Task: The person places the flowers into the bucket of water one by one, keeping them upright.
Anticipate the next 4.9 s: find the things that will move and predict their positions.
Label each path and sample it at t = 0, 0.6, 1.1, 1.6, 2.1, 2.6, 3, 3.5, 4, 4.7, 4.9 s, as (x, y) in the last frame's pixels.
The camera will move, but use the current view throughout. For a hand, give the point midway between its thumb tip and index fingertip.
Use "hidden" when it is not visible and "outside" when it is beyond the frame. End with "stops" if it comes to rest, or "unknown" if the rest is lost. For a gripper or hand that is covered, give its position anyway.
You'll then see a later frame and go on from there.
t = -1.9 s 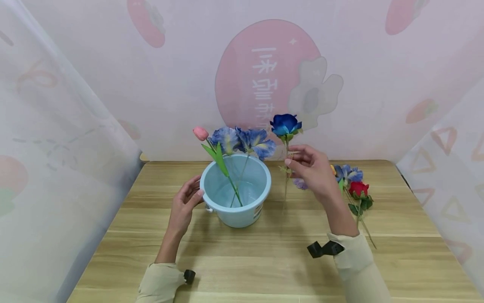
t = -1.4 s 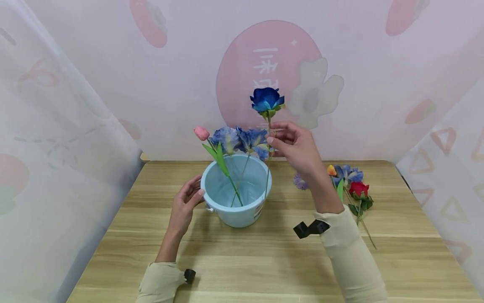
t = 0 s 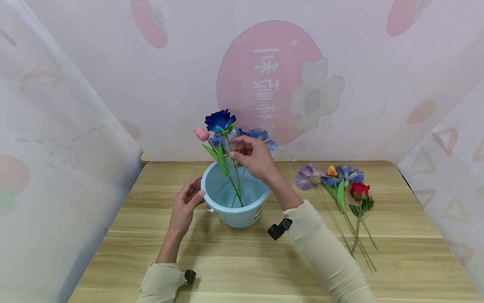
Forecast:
blue rose: (221, 122) (209, 139) (205, 147) (204, 151) (200, 154) stops
right hand: (221, 149) (213, 162) (209, 169) (211, 171) (213, 167) (224, 165) (238, 164) (263, 166) (287, 168) (308, 174) (315, 174)

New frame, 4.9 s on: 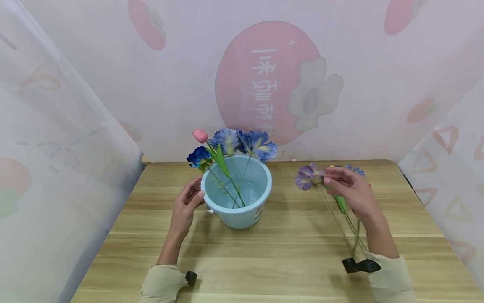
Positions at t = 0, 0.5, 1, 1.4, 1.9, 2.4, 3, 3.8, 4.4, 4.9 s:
purple iris: (307, 177) (307, 177) (307, 177) (307, 177) (307, 177) (308, 178) (308, 175) (329, 154) (330, 145) (318, 130)
right hand: (315, 175) (322, 181) (320, 185) (320, 189) (320, 195) (317, 199) (314, 201) (319, 185) (318, 177) (305, 165)

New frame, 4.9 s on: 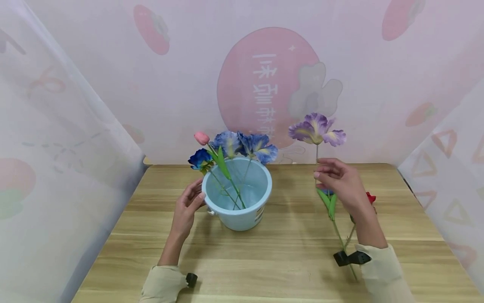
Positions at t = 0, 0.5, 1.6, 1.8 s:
purple iris: (317, 132) (297, 117) (252, 96) (241, 95)
right hand: (305, 167) (287, 155) (246, 138) (238, 138)

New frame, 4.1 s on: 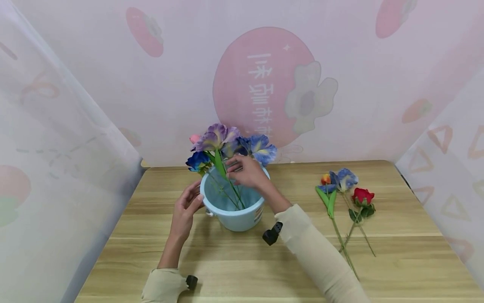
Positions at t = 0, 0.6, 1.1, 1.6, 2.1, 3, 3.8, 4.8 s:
right hand: (218, 170) (233, 169) (260, 172) (299, 175) (331, 179) (345, 189) (352, 203) (346, 211)

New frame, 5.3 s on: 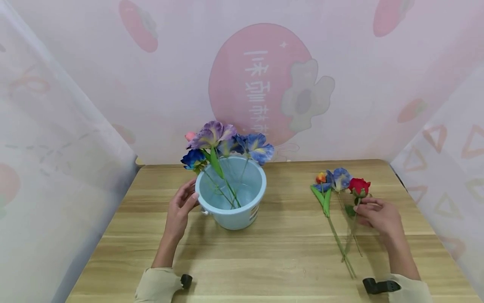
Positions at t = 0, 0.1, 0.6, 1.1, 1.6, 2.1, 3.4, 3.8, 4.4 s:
red rose: (359, 188) (361, 186) (368, 179) (359, 172) (344, 162) (336, 158) (279, 105) (261, 107) (241, 125)
right hand: (347, 203) (348, 201) (351, 196) (344, 190) (330, 182) (322, 178) (266, 128) (251, 130) (234, 144)

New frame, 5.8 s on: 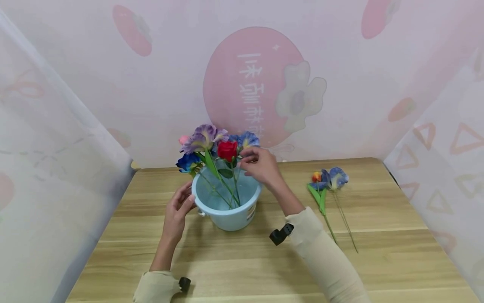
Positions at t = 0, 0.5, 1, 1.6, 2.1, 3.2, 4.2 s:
right hand: (231, 160) (245, 161) (275, 171) (313, 176) (332, 185) (331, 199) (327, 201)

